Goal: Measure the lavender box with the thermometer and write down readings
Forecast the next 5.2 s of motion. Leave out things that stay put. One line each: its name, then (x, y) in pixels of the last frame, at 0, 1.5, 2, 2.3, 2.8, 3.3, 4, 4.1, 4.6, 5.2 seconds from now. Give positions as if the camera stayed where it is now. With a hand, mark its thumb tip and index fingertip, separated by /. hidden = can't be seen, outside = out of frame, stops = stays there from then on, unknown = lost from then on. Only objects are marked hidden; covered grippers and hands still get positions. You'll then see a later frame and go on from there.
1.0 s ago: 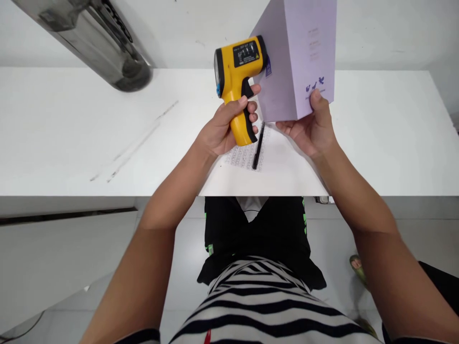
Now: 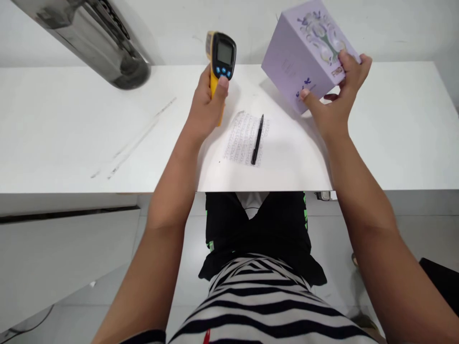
yellow infrared thermometer: (220, 67) (215, 86) (211, 96) stops
black pen: (257, 140) (257, 140) (267, 143) (265, 144) (251, 133) (306, 134) (299, 125) stops
paper sheet with handwritten notes: (245, 139) (245, 139) (248, 143) (247, 145) stops
left hand: (229, 73)/(230, 71) (238, 102)/(231, 88) (250, 118)/(251, 116) (249, 120)/(250, 117) stops

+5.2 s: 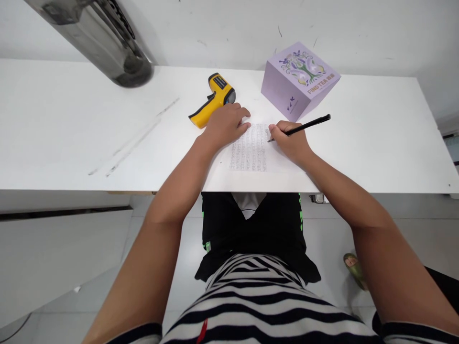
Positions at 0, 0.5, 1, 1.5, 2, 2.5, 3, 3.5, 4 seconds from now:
yellow infrared thermometer: (214, 98) (214, 98) (214, 98) (214, 98) (219, 93) (221, 83) (259, 102) (258, 97) (254, 104)
lavender box: (298, 80) (298, 80) (298, 80) (298, 80) (296, 85) (332, 56) (302, 62) (286, 74) (285, 73)
black pen: (300, 128) (300, 129) (297, 132) (248, 161) stops
left hand: (248, 125)/(250, 120) (248, 125)/(250, 120) (248, 123)/(249, 118) (244, 121)/(247, 119) (230, 112)/(214, 97) (230, 97)/(216, 94) (275, 119)/(274, 107) (275, 119)/(278, 103) (277, 123)/(277, 111)
right hand: (269, 125)/(275, 140) (269, 127)/(279, 141) (266, 122)/(265, 128) (278, 120)/(275, 105) (287, 110)/(329, 72) (340, 80)/(337, 74) (330, 80)/(290, 87) (318, 83)/(274, 98) (321, 86)/(270, 104)

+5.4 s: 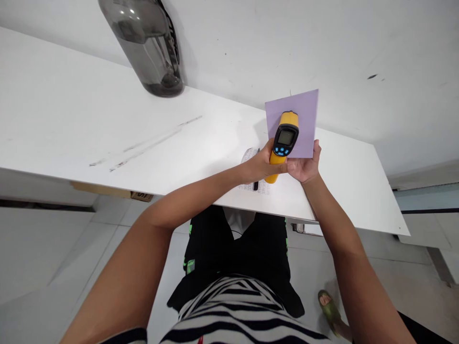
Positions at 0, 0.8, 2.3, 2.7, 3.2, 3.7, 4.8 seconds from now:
yellow infrared thermometer: (283, 143) (280, 142) (273, 131) (276, 130) (275, 131) (256, 117) (236, 124)
lavender box: (296, 122) (296, 123) (304, 122) (302, 124) (301, 124) (317, 120) (311, 134)
left hand: (298, 168)/(289, 147) (299, 164)/(294, 144) (284, 149)/(275, 133) (289, 153)/(279, 133) (288, 151)/(279, 137) (258, 136)/(249, 108) (247, 129)/(239, 107)
right hand: (319, 137)/(286, 135) (320, 138)/(285, 136) (327, 137)/(293, 132) (322, 137)/(290, 133) (322, 137)/(288, 134) (318, 147)/(335, 124) (283, 156)/(275, 156)

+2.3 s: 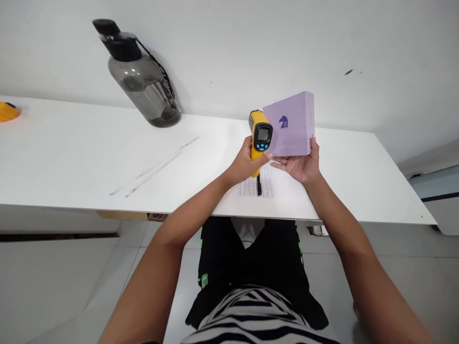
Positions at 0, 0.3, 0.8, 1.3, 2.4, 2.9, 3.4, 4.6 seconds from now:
yellow infrared thermometer: (260, 140) (261, 138) (261, 139) (245, 129) (228, 138) (223, 140) stops
lavender box: (289, 125) (288, 128) (287, 128) (302, 121) (301, 135) stops
black pen: (259, 184) (259, 184) (259, 184) (259, 184) (259, 184) (282, 174) (298, 168) (295, 165)
left hand: (272, 155)/(263, 141) (276, 158)/(265, 140) (275, 155)/(267, 144) (250, 146)/(237, 122) (239, 141)/(228, 123) (256, 160)/(254, 143) (254, 159)/(251, 148) (254, 159)/(252, 145)
right hand: (313, 136)/(282, 136) (308, 137)/(279, 138) (308, 137)/(278, 139) (307, 147)/(321, 121) (277, 160)/(270, 161) (279, 159)/(272, 158) (276, 158)/(273, 171) (272, 163)/(277, 174)

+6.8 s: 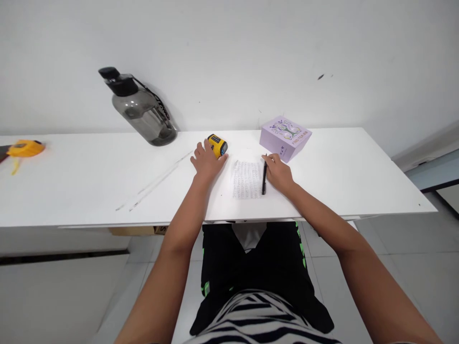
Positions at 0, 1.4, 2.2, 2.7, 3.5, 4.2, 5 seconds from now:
yellow infrared thermometer: (216, 145) (216, 147) (231, 134) (233, 142) (241, 150) (242, 157) (243, 159)
lavender box: (285, 138) (283, 137) (292, 126) (278, 126) (268, 134) stops
black pen: (264, 176) (259, 184) stops
left hand: (226, 154)/(208, 139) (223, 157)/(211, 151) (234, 149)/(224, 137) (222, 139)/(233, 147) (251, 156)/(249, 154) (260, 171)/(257, 152) (262, 174)/(258, 160)
right hand: (267, 165)/(261, 158) (280, 153)/(304, 128) (309, 132)/(294, 134) (299, 132)/(279, 133) (286, 138)/(267, 141) stops

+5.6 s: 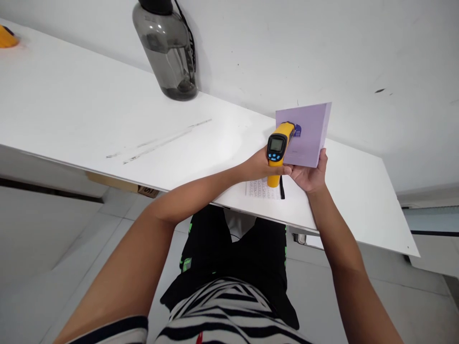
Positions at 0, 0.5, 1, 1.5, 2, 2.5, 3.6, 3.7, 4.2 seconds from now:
yellow infrared thermometer: (278, 151) (279, 151) (281, 151) (286, 151) (285, 151) (262, 126) (241, 128) stops
lavender box: (303, 135) (303, 135) (304, 134) (305, 133) (304, 132) (337, 127) (326, 142) stops
left hand: (296, 172)/(291, 158) (294, 175)/(292, 149) (295, 175)/(291, 148) (298, 175)/(288, 153) (296, 173)/(287, 153) (268, 143)/(256, 131) (250, 140)/(235, 134) (251, 140)/(235, 134) (251, 133)/(243, 126)
right hand: (325, 144)/(297, 140) (326, 145)/(297, 140) (325, 146)/(296, 141) (323, 146)/(299, 141) (323, 145)/(298, 143) (333, 148)/(348, 142) (278, 162)/(277, 155) (276, 163)/(273, 159) (286, 168)/(274, 154)

